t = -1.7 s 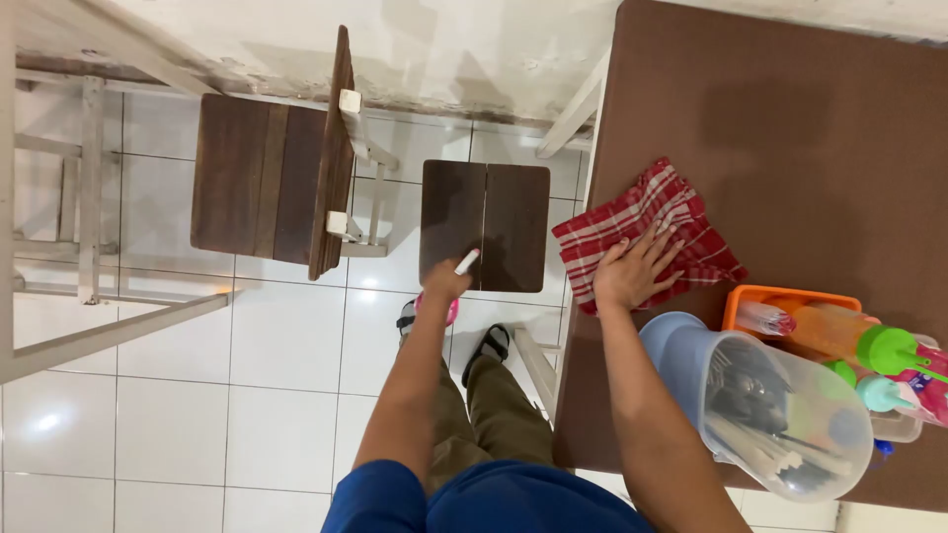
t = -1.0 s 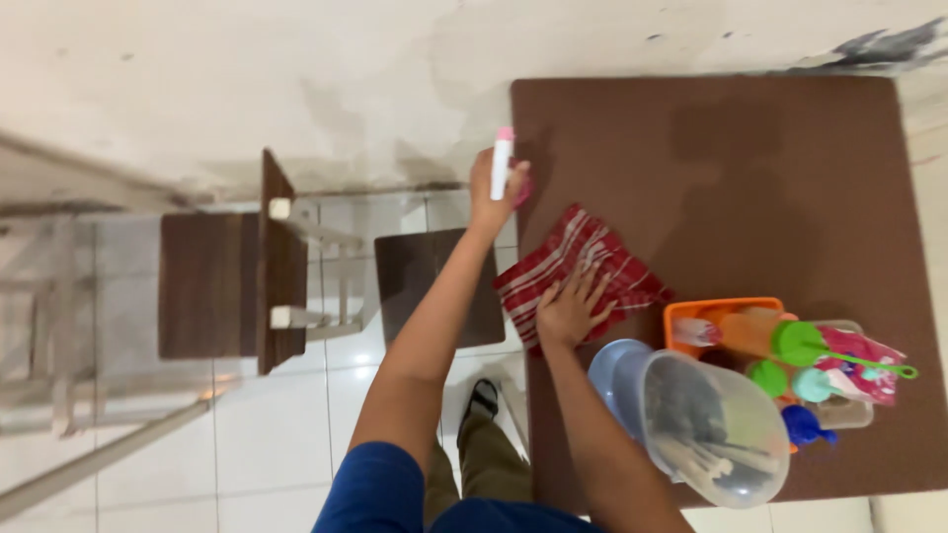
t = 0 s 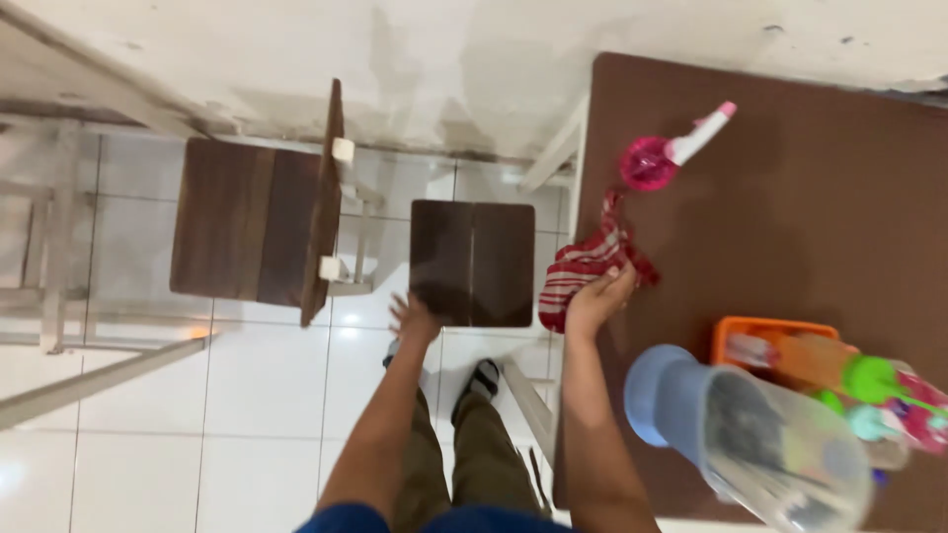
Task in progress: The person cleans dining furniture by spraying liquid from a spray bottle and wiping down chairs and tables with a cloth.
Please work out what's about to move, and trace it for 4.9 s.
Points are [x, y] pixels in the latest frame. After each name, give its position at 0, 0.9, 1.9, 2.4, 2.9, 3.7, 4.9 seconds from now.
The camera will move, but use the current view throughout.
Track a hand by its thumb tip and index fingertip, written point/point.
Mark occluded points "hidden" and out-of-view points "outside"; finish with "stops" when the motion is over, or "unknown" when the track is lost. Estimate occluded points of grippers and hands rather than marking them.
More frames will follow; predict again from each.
red and white checked cloth: [592, 266] [480, 214] [501, 283] [439, 290] [446, 232] [447, 302] [432, 240]
left hand: [451, 316]/[403, 281] [441, 327]/[400, 299] [441, 326]/[404, 298] [435, 338]/[429, 312] [415, 328]/[409, 309] [413, 329]/[411, 321] [418, 324]/[413, 326]
right hand: [615, 268]/[622, 254] [457, 223]/[474, 201] [503, 291]/[505, 274] [433, 302]/[433, 278] [431, 247]/[441, 223] [443, 318]/[441, 293] [419, 270]/[428, 252]

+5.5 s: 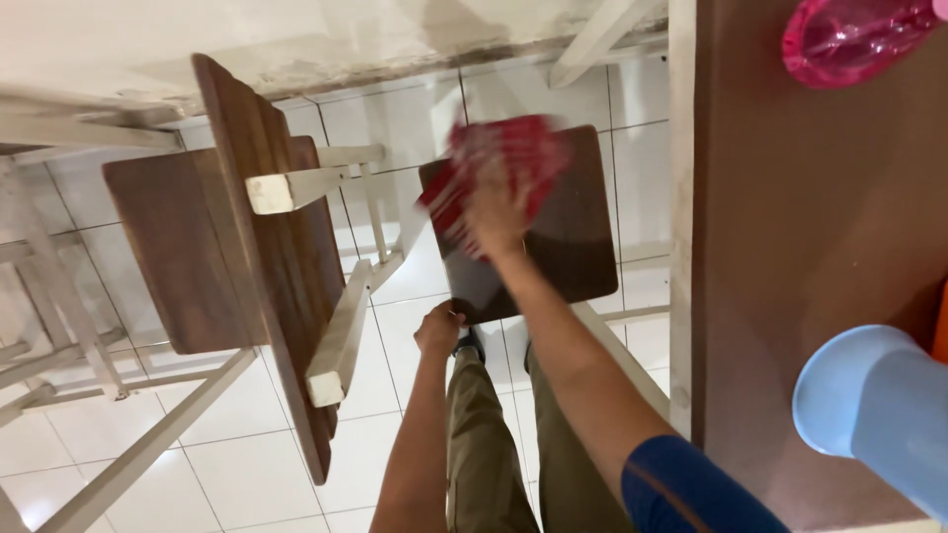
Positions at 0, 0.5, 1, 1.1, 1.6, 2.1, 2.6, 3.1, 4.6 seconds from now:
red and white checked cloth: [495, 175] [578, 176] [541, 289] [600, 277] [829, 297] [901, 234] [897, 216] [879, 210] [923, 233]
stool with dark wooden seat and white legs: [520, 225] [520, 225] [520, 225] [520, 225] [514, 231] [555, 222] [627, 224] [611, 188] hidden
left hand: [461, 317]/[459, 309] [462, 314]/[462, 310] [469, 344]/[461, 325] [465, 341]/[453, 327] [472, 255]/[442, 254] [523, 249]/[508, 244] [646, 242]/[629, 227] [677, 227]/[681, 218] [942, 85]/outside
right hand: [474, 203]/[483, 177] [543, 193]/[567, 163] [523, 319]/[526, 286] [571, 307]/[571, 281] [849, 375]/[889, 330] [803, 273]/[873, 230] [804, 265]/[865, 220] [791, 265]/[851, 218] [819, 270]/[896, 222]

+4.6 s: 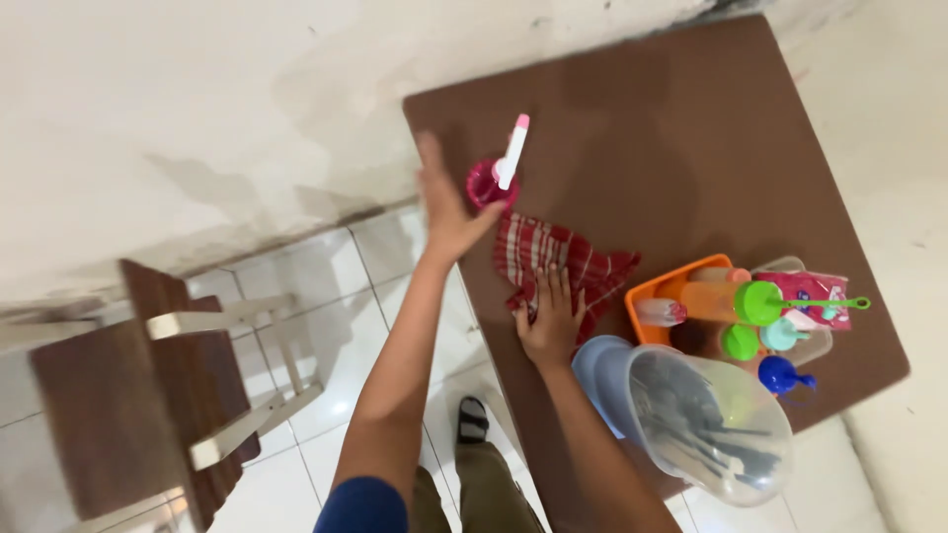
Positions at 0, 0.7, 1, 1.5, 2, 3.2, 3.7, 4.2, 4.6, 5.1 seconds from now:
pink spray bottle with white trigger head: [498, 178] [419, 424] outside outside [132, 514] outside outside outside outside outside
red and white checked cloth: [557, 269] [573, 285] [516, 349] [326, 500] outside outside outside outside outside [102, 467]
left hand: [501, 205]/[427, 140] [429, 420]/[413, 393] outside outside [91, 505]/[86, 482] outside outside outside outside outside
right hand: [523, 301]/[542, 267] [530, 315]/[542, 282] [502, 371]/[490, 348] [341, 483]/[333, 473] outside outside outside outside outside [97, 457]/[101, 444]

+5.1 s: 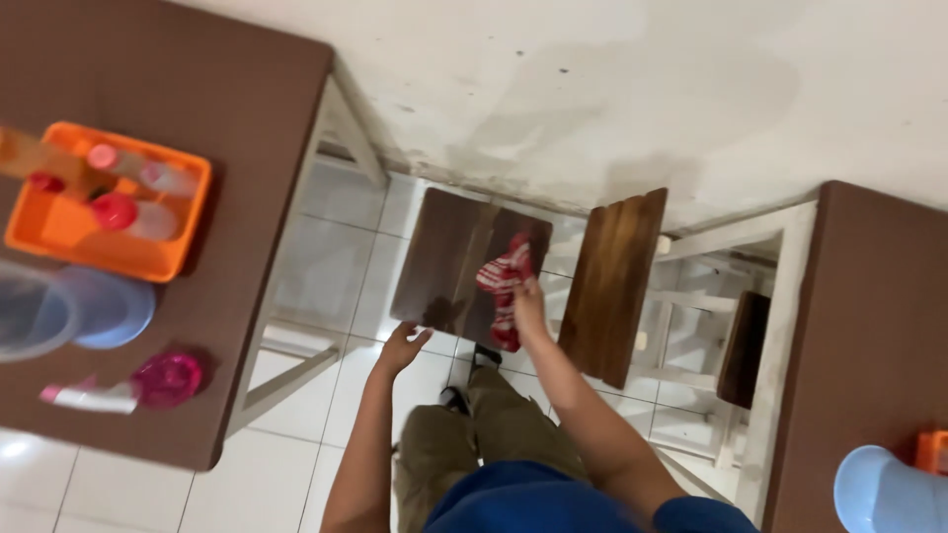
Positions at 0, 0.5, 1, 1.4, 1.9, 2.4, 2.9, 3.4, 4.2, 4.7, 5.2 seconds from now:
red and white checked cloth: [507, 284] [480, 250] [448, 244] [460, 170] [498, 210] [509, 258] [460, 224] [485, 223] [444, 211] [444, 219] [436, 258]
left hand: [432, 328]/[419, 322] [476, 236]/[479, 235] [463, 235]/[461, 233] [471, 211]/[472, 174] [520, 248]/[516, 226] [526, 280]/[525, 256] [480, 223]/[465, 195] [500, 229]/[504, 206] [455, 208]/[441, 183] [460, 217]/[446, 194] [453, 267]/[443, 242]
right hand: [514, 276]/[511, 269] [650, 250]/[670, 233] [629, 265]/[635, 270] [631, 256]/[637, 257] [617, 262]/[631, 259] [619, 260]/[631, 255] [620, 265]/[630, 261] [623, 272]/[632, 269] [627, 273]/[634, 273] [508, 285]/[512, 257] [519, 308]/[513, 276]

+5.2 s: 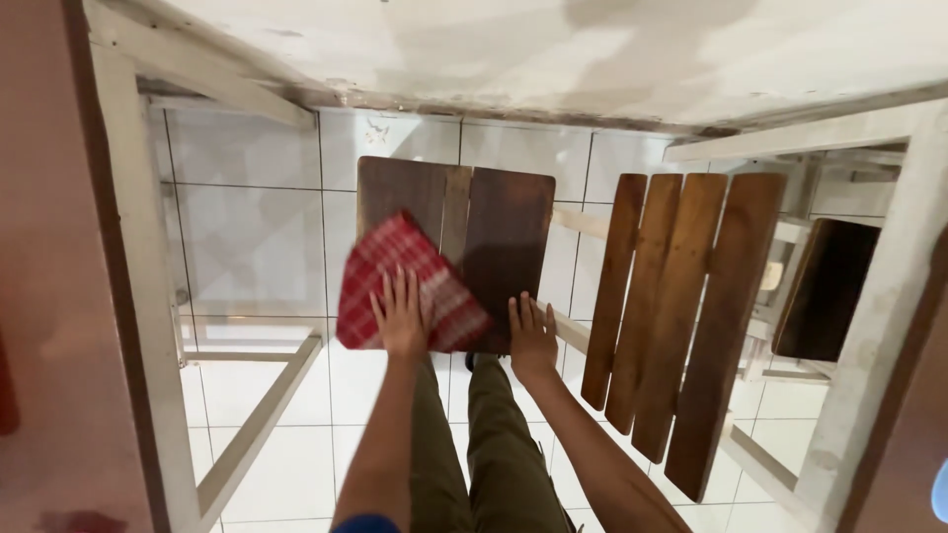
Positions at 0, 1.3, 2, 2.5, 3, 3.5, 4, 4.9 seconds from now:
red and white checked cloth: [404, 293] [478, 298] [500, 280] [492, 290] [486, 260] [471, 237] [374, 268] [470, 216]
left hand: [430, 300]/[410, 268] [508, 316]/[498, 283] [529, 296]/[527, 264] [525, 304]/[515, 272] [520, 271]/[502, 242] [501, 261]/[490, 221] [392, 273]/[369, 241] [515, 268]/[523, 238]
right hand: [528, 344]/[514, 298] [519, 382]/[529, 344] [544, 374]/[539, 341] [550, 380]/[542, 350] [547, 378]/[538, 347] [539, 376]/[530, 343] [524, 378]/[512, 347] [525, 375]/[518, 342]

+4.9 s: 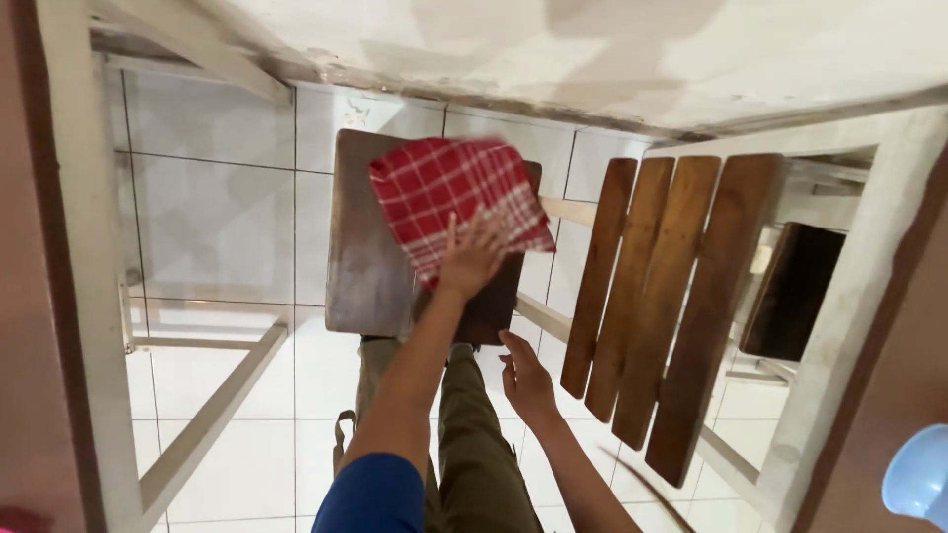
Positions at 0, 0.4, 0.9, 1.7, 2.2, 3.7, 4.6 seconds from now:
red and white checked cloth: [456, 201] [447, 303] [444, 280] [702, 297] [651, 218] [650, 339] [647, 398]
left hand: [501, 256]/[509, 225] [477, 360]/[488, 327] [427, 257]/[459, 254] [745, 274]/[699, 184] [701, 200]/[662, 160] [684, 295]/[657, 244] [698, 363]/[658, 302]
right hand: [510, 365]/[503, 332] [503, 394]/[495, 358] [739, 465]/[747, 427] [779, 437]/[724, 368] [779, 438]/[722, 369] [793, 403]/[732, 339] [777, 402]/[721, 340]

